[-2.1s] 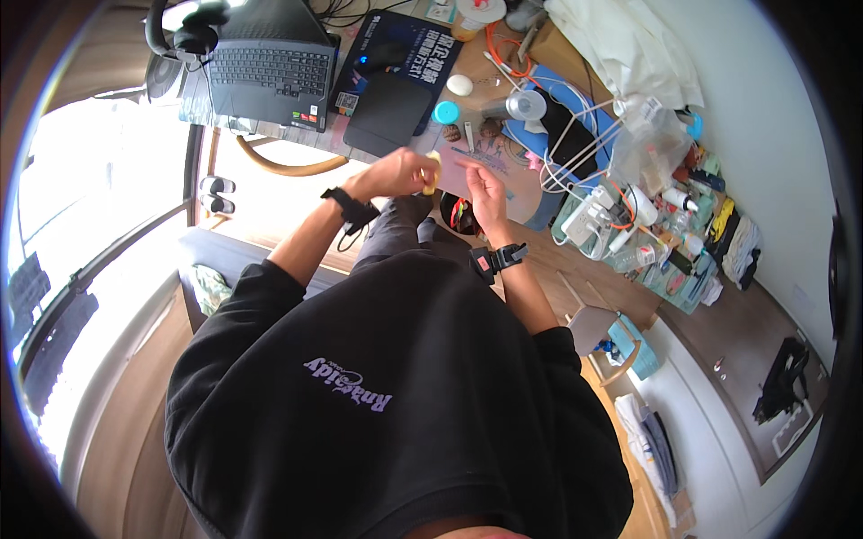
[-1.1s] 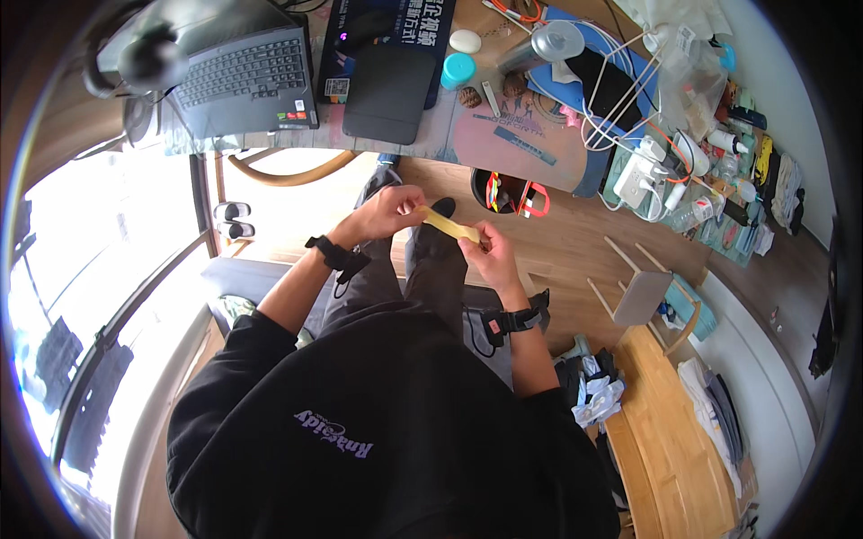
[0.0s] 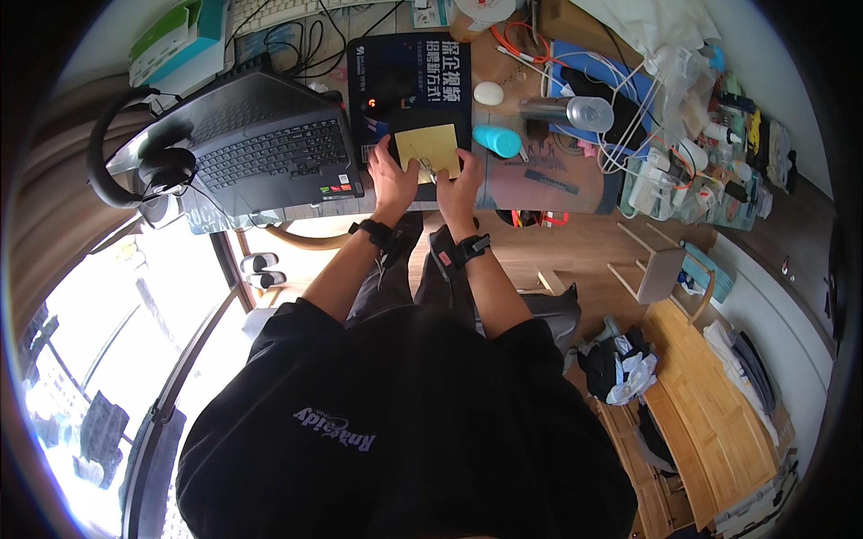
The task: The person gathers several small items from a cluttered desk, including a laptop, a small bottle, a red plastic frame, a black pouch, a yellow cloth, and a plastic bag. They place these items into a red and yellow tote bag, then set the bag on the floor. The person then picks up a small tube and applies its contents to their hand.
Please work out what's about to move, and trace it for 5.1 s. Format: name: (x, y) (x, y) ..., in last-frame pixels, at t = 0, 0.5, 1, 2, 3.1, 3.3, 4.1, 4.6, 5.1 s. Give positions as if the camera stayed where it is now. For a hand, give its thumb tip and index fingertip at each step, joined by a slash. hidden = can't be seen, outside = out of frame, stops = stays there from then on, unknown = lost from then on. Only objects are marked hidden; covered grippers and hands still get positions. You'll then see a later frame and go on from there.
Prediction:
clear plastic cup with white lid and red stopper: (480, 11) (480, 11) (480, 11) (537, 157) (546, 201) stops
clear plastic bag with barcode label: (685, 89) (685, 89) (685, 89) hidden hidden hidden (695, 93) (633, 184) (625, 208)
left hand: (414, 162)/(387, 136) (413, 170)/(392, 141) (427, 159)/(421, 126) (550, 191)/(523, 87) (553, 250)/(551, 241) (559, 259)/(556, 246) (644, 175)/(643, 163) (651, 149)/(614, 126) (637, 204)/(638, 176)
right hand: (442, 165)/(459, 146) (434, 176)/(456, 151) (508, 208)/(503, 203) (551, 298)/(546, 292) (578, 301)/(575, 296) (595, 274)/(591, 271) (681, 128)/(686, 120) (632, 270)/(627, 265) (637, 292)/(639, 283)

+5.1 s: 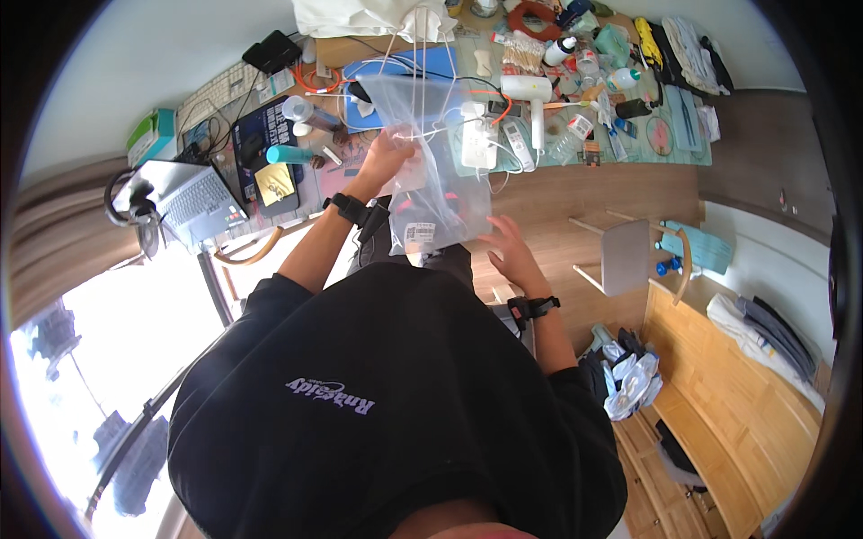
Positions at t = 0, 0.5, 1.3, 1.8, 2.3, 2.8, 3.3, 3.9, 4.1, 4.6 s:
clear plastic bag with barcode label: (431, 164) (401, 215) (234, 291) (229, 319) (197, 313) (120, 306) (112, 299) (122, 304) (115, 298) (106, 264)
left hand: (412, 151)/(414, 128) (369, 223)/(375, 192) (166, 335)/(175, 312) (214, 364)/(212, 345) (229, 369)/(224, 352) (161, 326)/(139, 313) (111, 308)/(108, 293) (108, 318)/(100, 306) (103, 309)/(99, 300) (95, 280)/(93, 275)
right hand: (491, 248)/(482, 235) (427, 157)/(424, 147) (279, 237)/(282, 235) (223, 256)/(229, 255) (164, 262)/(169, 261) (98, 298)/(103, 301) (79, 290)/(84, 295) (111, 270)/(111, 261) (105, 266)/(104, 259) (104, 231)/(107, 224)

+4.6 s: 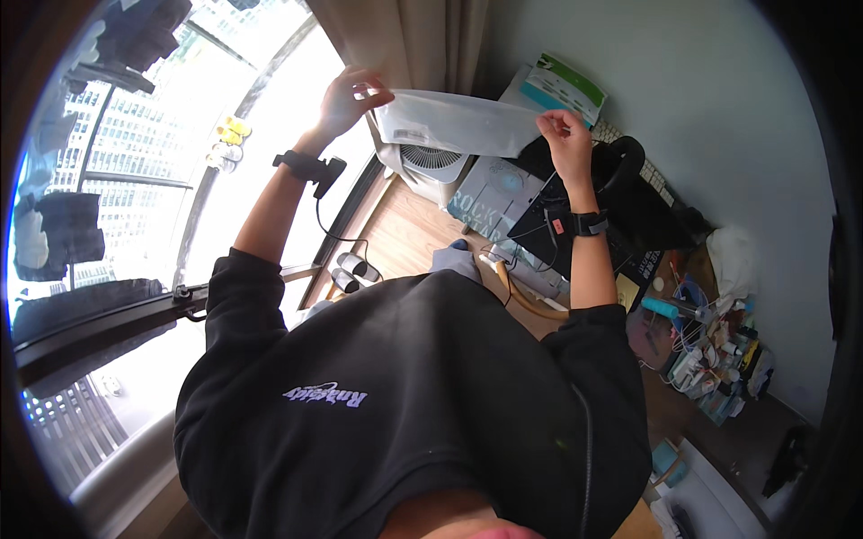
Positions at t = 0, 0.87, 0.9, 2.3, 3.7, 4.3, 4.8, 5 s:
clear plastic bag with barcode label: (456, 123) (488, 52) (490, 52) (462, 26) (501, 88) (545, 109) (556, 107) (567, 98)
left hand: (388, 95)/(387, 83) (497, 37)/(501, 42) (492, 32)/(496, 39) (482, 12)/(494, 17) (454, 95)/(461, 93) (525, 78)/(534, 65) (546, 92)/(575, 86) (545, 88)/(576, 81)
right hand: (537, 117)/(541, 116) (548, 85)/(548, 88) (556, 86)/(555, 91) (573, 66)/(578, 66) (509, 141)/(508, 138) (514, 151)/(513, 150) (516, 140)/(516, 138) (526, 135)/(518, 134)

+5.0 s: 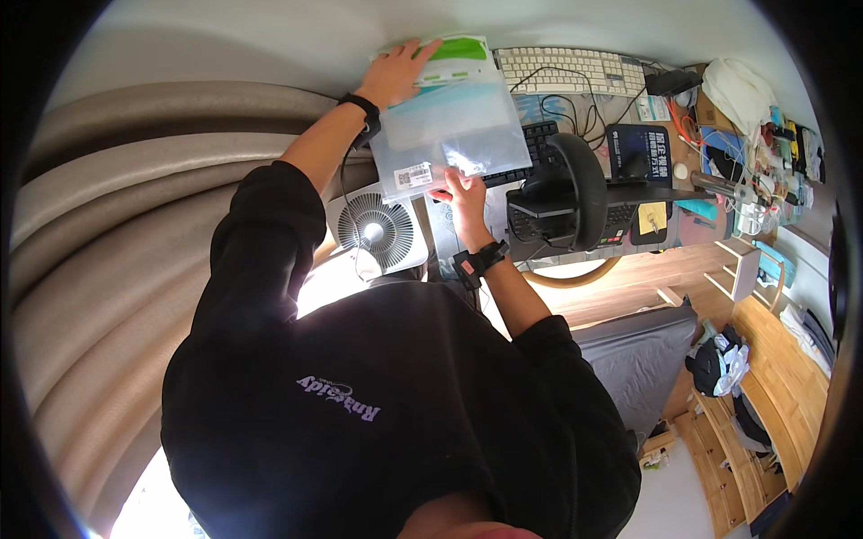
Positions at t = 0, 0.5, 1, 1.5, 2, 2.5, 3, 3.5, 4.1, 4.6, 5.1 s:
clear plastic bag with barcode label: (448, 135) (452, 145) (451, 133) (453, 112) (428, 114) stops
stack of green and white packets: (437, 63) (442, 66) (449, 63) (453, 62) (435, 69) (427, 68) (432, 90) (433, 89) (438, 90) (435, 83) (432, 71)
left hand: (414, 88)/(436, 47) (424, 96)/(449, 56) (424, 95)/(442, 47) (422, 95)/(438, 46) (379, 83)/(364, 73) (388, 75)/(391, 86) (397, 95)/(395, 107) (396, 94)/(388, 110) (399, 94)/(380, 108) (390, 86)/(399, 96) (388, 80)/(382, 89)
right hand: (447, 173)/(439, 174) (448, 182)/(453, 170) (447, 168)/(452, 159) (445, 130)/(456, 123) (483, 138)/(505, 135) (487, 78)/(501, 82) (493, 99)/(509, 103) (496, 100)/(507, 108) (488, 91)/(507, 107) (487, 87)/(504, 98) (491, 72)/(502, 80)

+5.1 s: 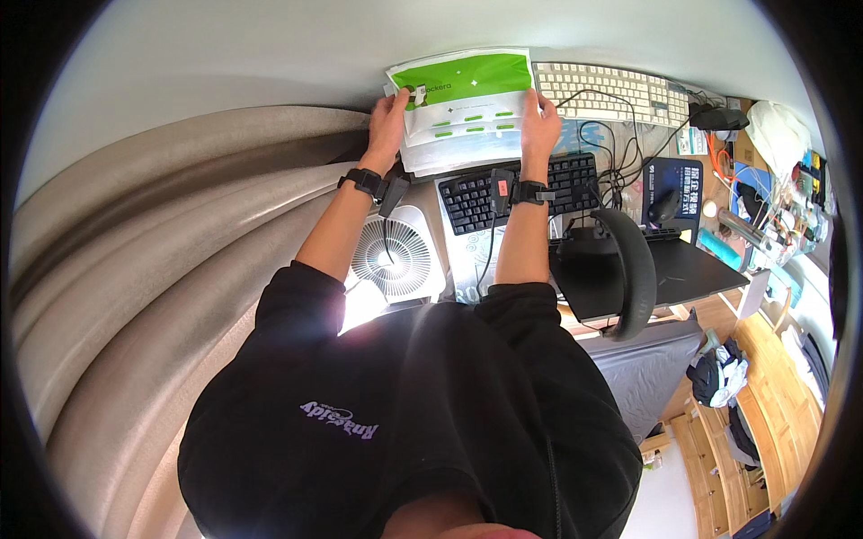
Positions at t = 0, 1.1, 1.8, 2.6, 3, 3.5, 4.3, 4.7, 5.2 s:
stack of green and white packets: (462, 92) (469, 86) (471, 123) (467, 108) (467, 103) (471, 94) stops
left hand: (407, 93)/(398, 97) (404, 83)/(405, 96) (411, 120)/(411, 128) (420, 124)/(400, 117) (382, 117)/(386, 119) (406, 228)/(412, 222) (602, 319)/(601, 314) (667, 333)/(664, 328) (739, 306)/(736, 301)
right hand: (527, 90)/(538, 97) (524, 94)/(535, 98) (527, 128)/(539, 126) (520, 115)/(535, 118) (514, 120)/(540, 124) (541, 318)/(537, 310) (613, 419)/(615, 415) (657, 415)/(657, 410) (710, 393)/(710, 389)

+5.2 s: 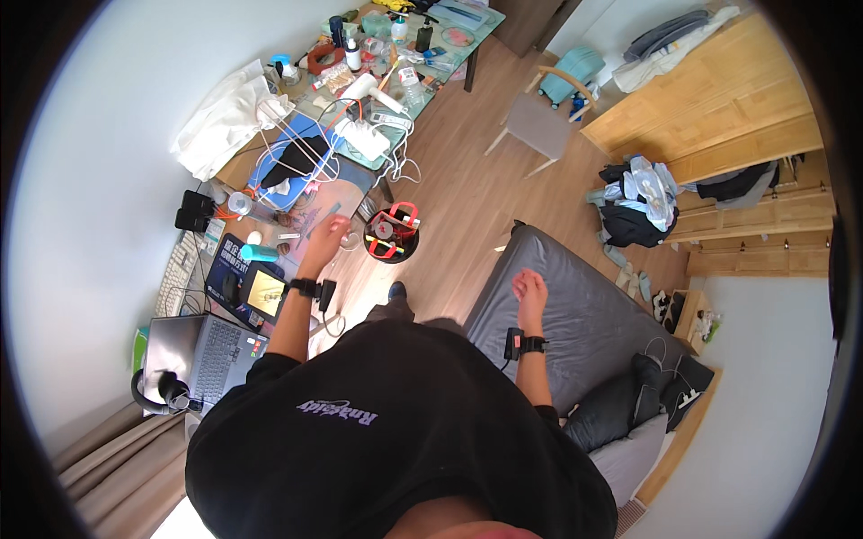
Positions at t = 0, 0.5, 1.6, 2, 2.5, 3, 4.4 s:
blue and white tube: (440, 63) (440, 63) (437, 73) (441, 73) (491, 36) (530, 20) (522, 13)
left hand: (346, 224)/(348, 223) (404, 139)/(404, 142) (432, 73)/(413, 79) (427, 76)/(425, 81) (482, 48)/(474, 46) (524, 28)/(517, 26) (526, 30)/(527, 36)
right hand: (528, 273)/(523, 270) (536, 169)/(531, 167) (517, 62)/(512, 62) (515, 55)/(510, 56) (507, 39)/(500, 42) (521, 22)/(516, 26) (513, 13)/(502, 20)

